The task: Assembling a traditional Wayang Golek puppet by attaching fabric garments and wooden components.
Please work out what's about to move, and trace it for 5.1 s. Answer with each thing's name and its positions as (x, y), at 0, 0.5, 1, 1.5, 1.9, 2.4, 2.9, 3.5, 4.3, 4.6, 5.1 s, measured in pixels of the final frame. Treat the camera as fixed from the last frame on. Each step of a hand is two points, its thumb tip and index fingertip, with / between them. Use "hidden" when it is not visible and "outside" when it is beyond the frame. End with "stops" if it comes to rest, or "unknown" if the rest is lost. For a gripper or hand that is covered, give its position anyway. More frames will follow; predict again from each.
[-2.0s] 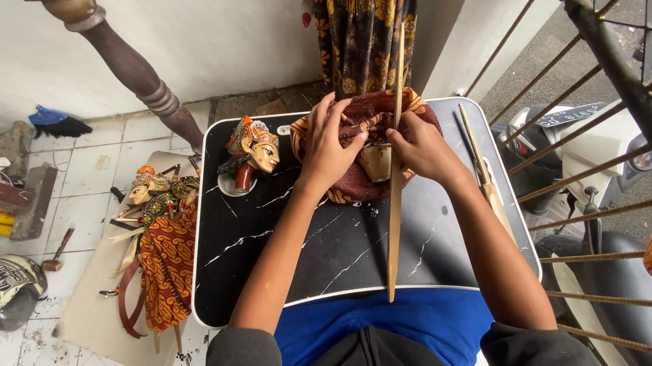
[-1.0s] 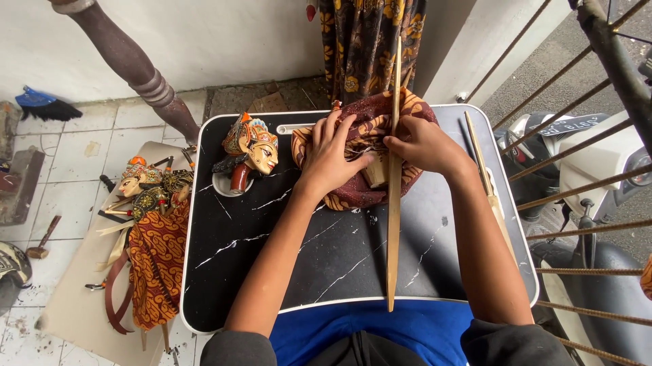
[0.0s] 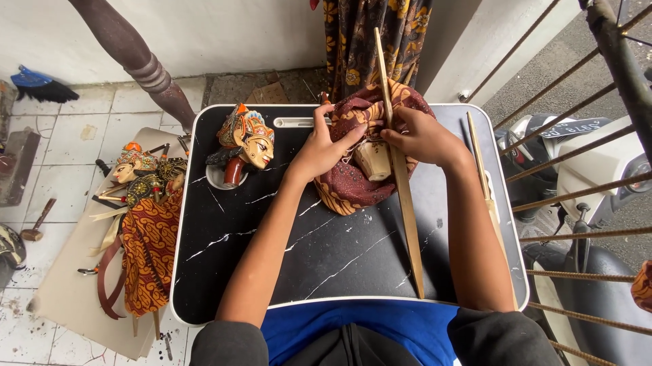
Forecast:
wooden puppet body with maroon batik garment: (369, 145) (371, 153) (366, 160) (367, 163) (368, 162) (370, 151) (360, 145) (356, 151) (359, 137) (362, 128) (360, 131)
long tapered wooden rod: (399, 165) (422, 148) (417, 171) (414, 174) (415, 176) (416, 164) (407, 154) (407, 165) (406, 159) (415, 147) (408, 157)
left hand: (369, 130)/(336, 107) (363, 164)/(369, 146) (363, 135)/(344, 145) (371, 141)/(347, 135) (363, 135)/(352, 139) (378, 131)/(365, 113) (362, 130)/(349, 112) (349, 132)/(341, 118) (352, 146)/(348, 114) (368, 163)/(349, 113) (342, 160)/(341, 124)
right hand: (380, 134)/(389, 131) (410, 132)/(418, 125) (405, 144)/(416, 140) (398, 146)/(409, 143) (397, 150)/(407, 147) (402, 135)/(407, 135) (384, 124)/(383, 121) (354, 141)/(385, 133) (355, 143)/(386, 122) (365, 124)/(389, 110) (362, 144)/(393, 124)

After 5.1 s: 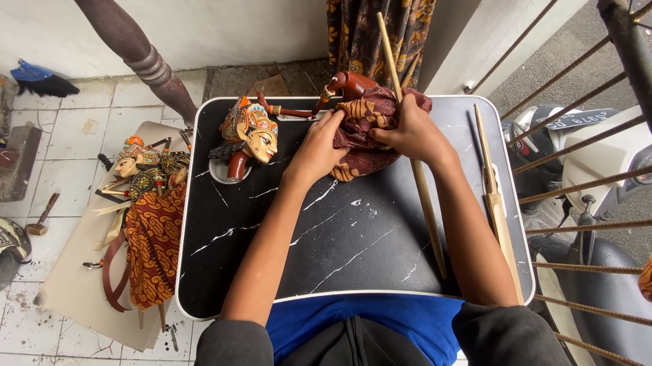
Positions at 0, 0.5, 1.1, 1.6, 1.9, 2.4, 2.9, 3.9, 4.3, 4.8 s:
wooden puppet body with maroon batik garment: (365, 122) (364, 112) (383, 66) (378, 69) (379, 60) (363, 60) (369, 56) (361, 58) (365, 92) (366, 87)
long tapered wooden rod: (414, 148) (412, 146) (410, 138) (403, 141) (397, 142) (395, 147) (396, 146) (401, 126) (403, 123) (396, 117)
left hand: (346, 152)/(345, 115) (339, 132)/(343, 94) (380, 143)/(357, 39) (329, 87)/(329, 63) (362, 100)/(355, 56) (325, 87)/(310, 63) (345, 68)/(338, 71) (338, 61)/(325, 57) (354, 120)/(347, 69) (338, 69)/(312, 46)
right hand: (367, 135)/(398, 114) (362, 125)/(395, 109) (392, 77)/(396, 78) (398, 90)/(393, 87) (389, 85)/(386, 84) (385, 85)/(378, 88) (384, 93)/(369, 95) (414, 71)/(387, 81) (391, 85)/(391, 78) (373, 74)/(370, 70)

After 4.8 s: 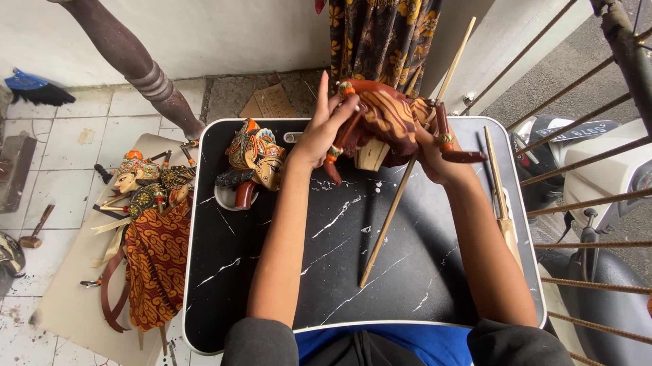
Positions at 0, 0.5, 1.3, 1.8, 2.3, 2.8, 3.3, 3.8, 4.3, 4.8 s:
wooden puppet body with maroon batik garment: (381, 120) (378, 123) (378, 128) (375, 134) (377, 122) (349, 75) (327, 65) (332, 63) (373, 87) (371, 88)
long tapered wooden rod: (415, 156) (416, 155) (417, 153) (420, 155) (424, 152) (401, 173) (385, 223) (385, 234) (397, 192) (387, 177)
left hand: (352, 101)/(322, 72) (354, 104)/(352, 75) (366, 124)/(356, 98) (356, 150)/(346, 133) (375, 132)/(353, 120) (333, 85)/(321, 81) (317, 82)/(299, 75) (317, 81)/(299, 72) (358, 96)/(348, 81) (350, 99)/(338, 94)
right hand: (391, 112)/(387, 107) (384, 133)/(390, 114) (392, 126)/(411, 112) (399, 137)/(413, 116) (397, 124)/(412, 107) (403, 123)/(397, 141) (371, 180)/(365, 194) (369, 193)/(372, 207) (381, 148)/(379, 160) (383, 175)/(385, 173)

